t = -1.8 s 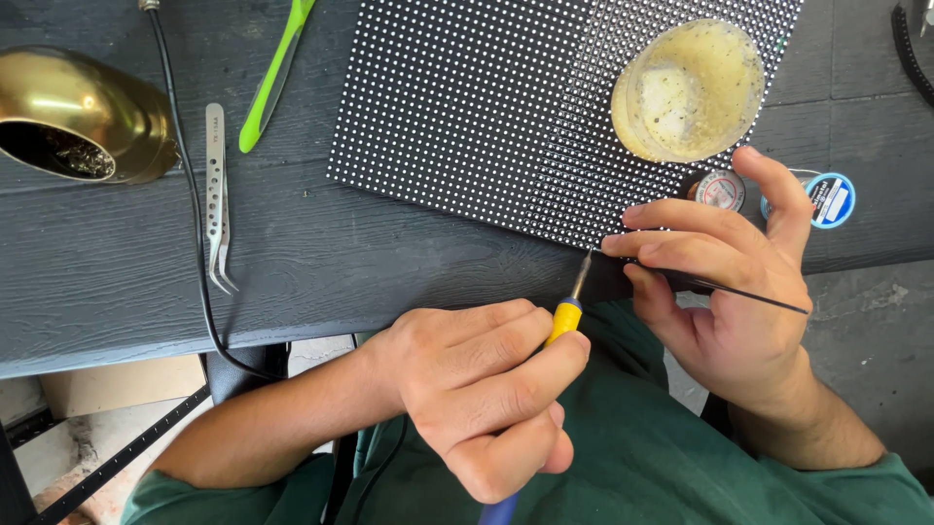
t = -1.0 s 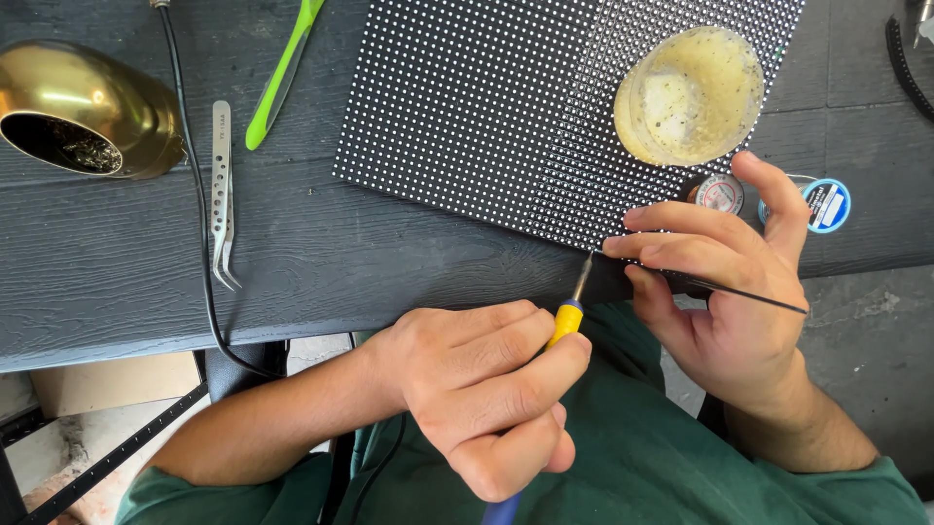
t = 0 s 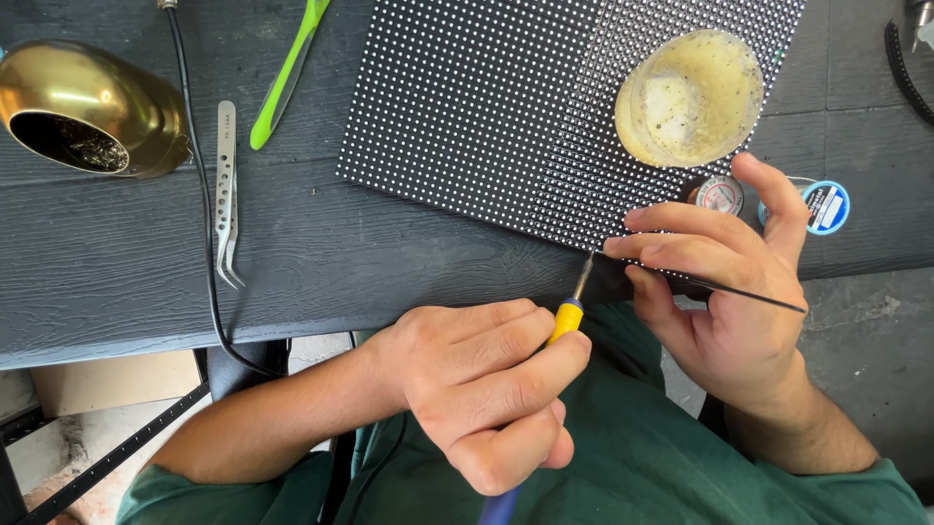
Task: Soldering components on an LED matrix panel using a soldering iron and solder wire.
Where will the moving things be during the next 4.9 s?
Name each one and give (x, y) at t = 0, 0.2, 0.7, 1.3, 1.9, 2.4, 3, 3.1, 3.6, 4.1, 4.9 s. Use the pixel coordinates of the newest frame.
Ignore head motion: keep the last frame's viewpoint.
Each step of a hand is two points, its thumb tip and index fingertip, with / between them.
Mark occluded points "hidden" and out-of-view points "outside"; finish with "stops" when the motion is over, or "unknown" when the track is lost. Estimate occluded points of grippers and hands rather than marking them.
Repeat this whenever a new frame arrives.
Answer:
left hand: (560, 456)/(518, 418) (564, 458)/(521, 420) (564, 458)/(521, 420) (562, 458)/(523, 422) (563, 456)/(523, 425) (562, 453)/(521, 420) (561, 451)/(522, 422) (560, 456)/(519, 423) (561, 459)/(518, 423) (534, 476)/(501, 428) (546, 465)/(508, 410)
right hand: (644, 256)/(642, 260) (643, 255)/(643, 260) (642, 257)/(645, 260) (639, 259)/(640, 262) (642, 258)/(640, 262) (640, 259)/(633, 261) (639, 259)/(632, 262) (638, 260)/(638, 263) (639, 262)/(632, 264) (639, 262)/(630, 263) (652, 255)/(662, 256)

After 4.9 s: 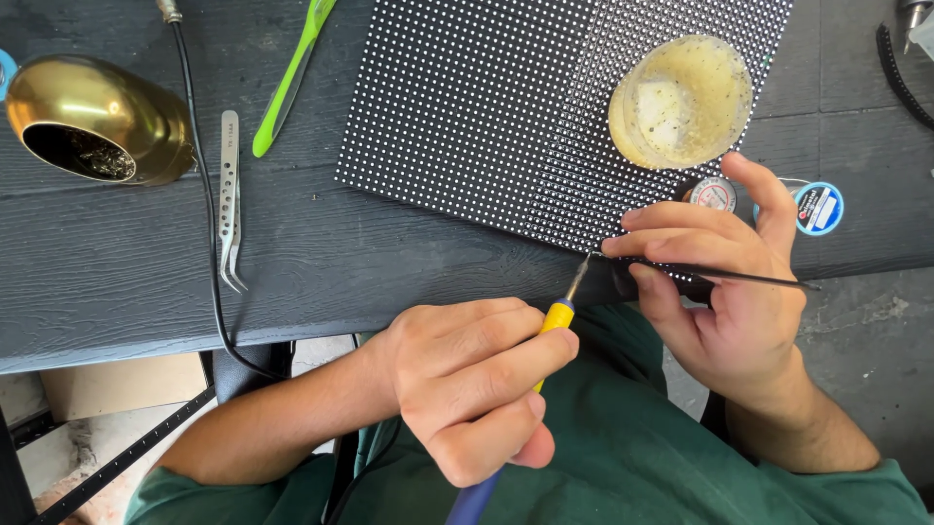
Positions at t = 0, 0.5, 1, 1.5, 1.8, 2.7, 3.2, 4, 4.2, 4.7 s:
yellow and blue soldering iron: (558, 319) (558, 317) (558, 319) (558, 319) (559, 319) (547, 322) (570, 311) (563, 289) (546, 293) (599, 278)
black tweezers: (706, 271) (707, 275) (707, 276) (706, 275) (707, 275) (898, 252) (886, 206) (865, 129) stops
blue solder wire spool with label: (810, 207) (810, 207) (810, 207) (810, 207) (810, 207) (810, 207) (810, 207) (825, 208) (756, 300) (639, 393)
left hand: (536, 459)/(501, 407) (542, 455)/(507, 403) (540, 457)/(505, 409) (542, 451)/(509, 409) (542, 451)/(510, 414) (500, 472)/(489, 409) (532, 439)/(498, 398) (482, 373)/(486, 331) (452, 368)/(455, 334) (599, 364)/(607, 344)
right hand: (643, 255)/(653, 255) (635, 252)/(636, 260) (630, 257)/(626, 260) (632, 258)/(632, 258) (633, 259)/(629, 260) outside/(895, 237) unknown

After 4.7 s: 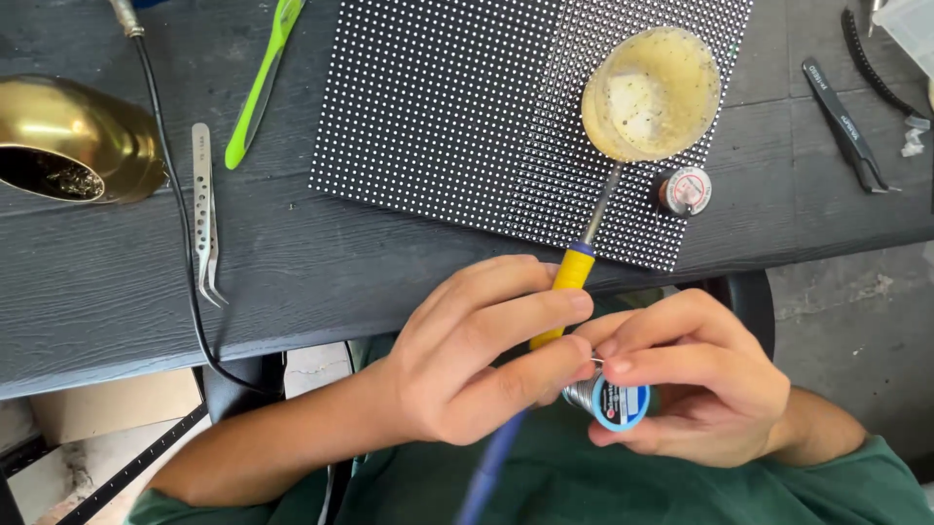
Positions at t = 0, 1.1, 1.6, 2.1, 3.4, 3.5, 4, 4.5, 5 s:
yellow and blue soldering iron: (569, 280) (486, 317) (505, 301) (505, 296) (510, 293) stops
blue solder wire spool with label: (610, 395) (622, 255) (615, 260) (610, 259) (615, 262) stops
left hand: (573, 366)/(579, 346) (426, 413)/(424, 404) (466, 413)/(442, 389) (476, 406)/(444, 387) (482, 403)/(455, 382) (479, 404)/(452, 383) (479, 404)/(453, 385) (484, 411)/(451, 392) (487, 408)/(453, 387)
right hand: (601, 432)/(620, 374) (609, 279)/(602, 242) (597, 267)/(595, 247) (592, 274)/(585, 244) stops

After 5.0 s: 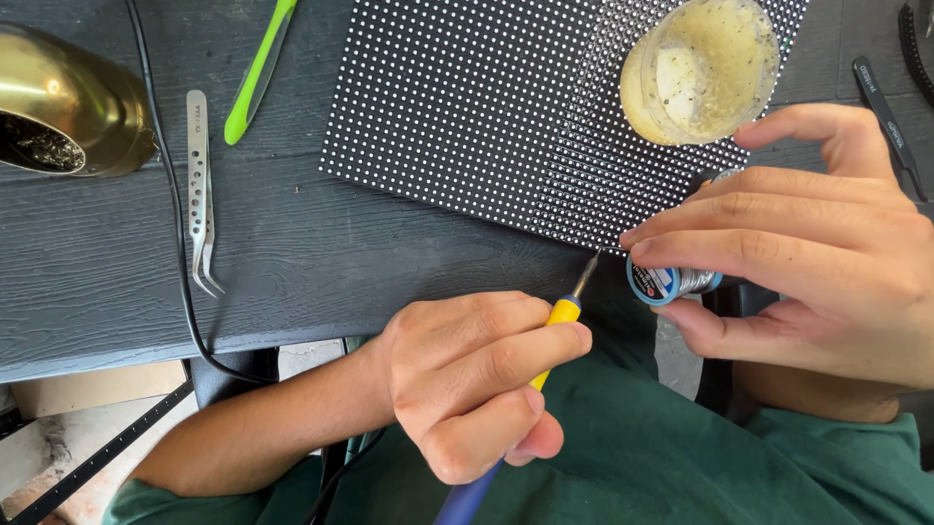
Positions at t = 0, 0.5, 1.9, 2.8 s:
yellow and blue soldering iron: (562, 316) (562, 319) (562, 322) (541, 325)
blue solder wire spool with label: (671, 276) (674, 244) (658, 180) (658, 180)
left hand: (541, 446)/(488, 409) (546, 454)/(498, 410) (546, 455)/(507, 417) (533, 459)/(491, 420)
right hand: (646, 285)/(641, 256) (654, 256)/(680, 233) (640, 263)/(627, 247) (623, 269)/(615, 246)

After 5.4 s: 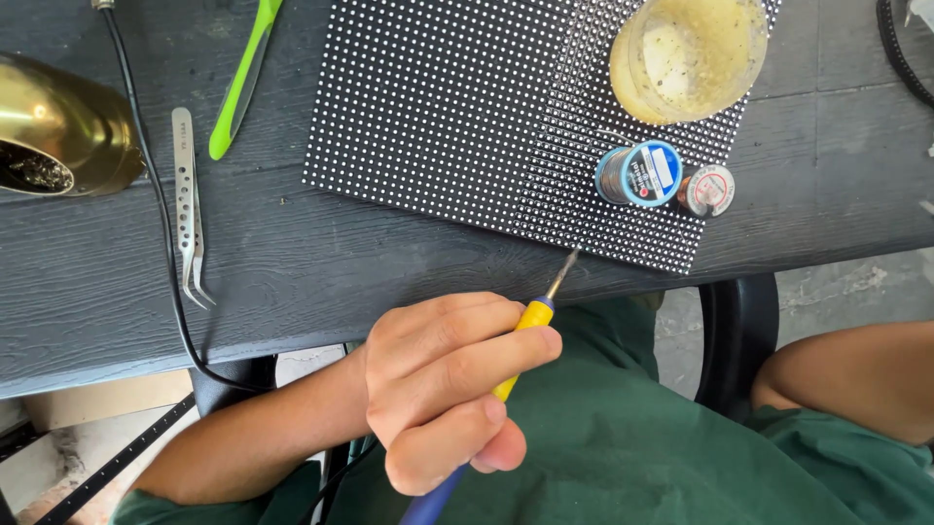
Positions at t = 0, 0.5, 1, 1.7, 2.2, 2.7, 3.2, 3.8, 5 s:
yellow and blue soldering iron: (533, 319) (560, 327) (613, 326) (805, 353) outside outside (746, 370) (697, 331) (693, 332)
black tweezers: hidden hidden (853, 134) (853, 134) (853, 134) (853, 134) (484, 184) (500, 214) (508, 225)
left hand: (501, 463)/(471, 416) (502, 459)/(497, 427) (565, 466)/(548, 435) (677, 389)/(608, 382) (913, 146)/(892, 165) outside (770, 188)/(717, 166) (675, 220)/(691, 199) (670, 216)/(680, 212)

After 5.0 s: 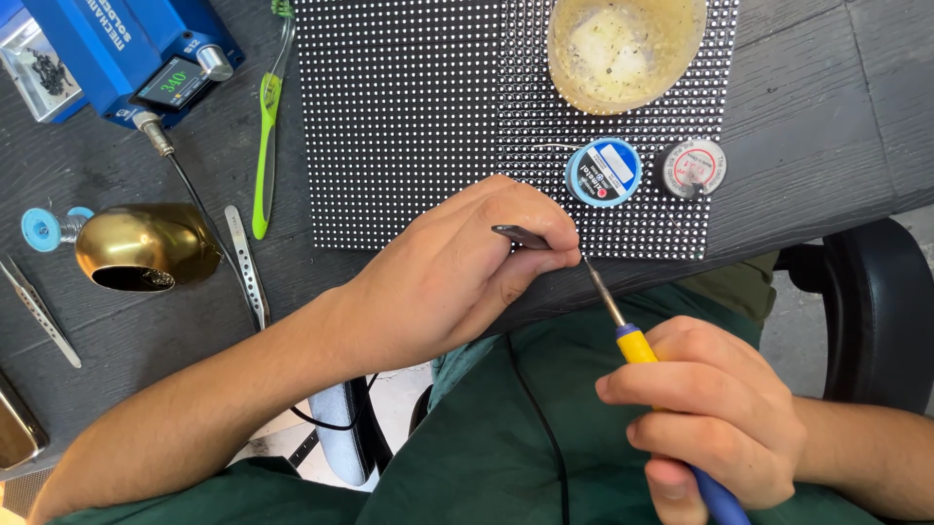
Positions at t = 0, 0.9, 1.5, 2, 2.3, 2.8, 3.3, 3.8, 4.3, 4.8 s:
left hand: (547, 253)/(563, 244) (555, 258)/(567, 254) (559, 258)/(570, 255) (559, 258)/(571, 255) (560, 262)/(566, 259) stops
right hand: (669, 470)/(642, 427) (663, 454)/(633, 418) (666, 451)/(638, 423) (661, 449)/(635, 422) (661, 449)/(636, 426) (661, 449)/(636, 426) (668, 447)/(643, 428) (657, 447)/(633, 424) (660, 446)/(635, 424) (669, 441)/(640, 428)

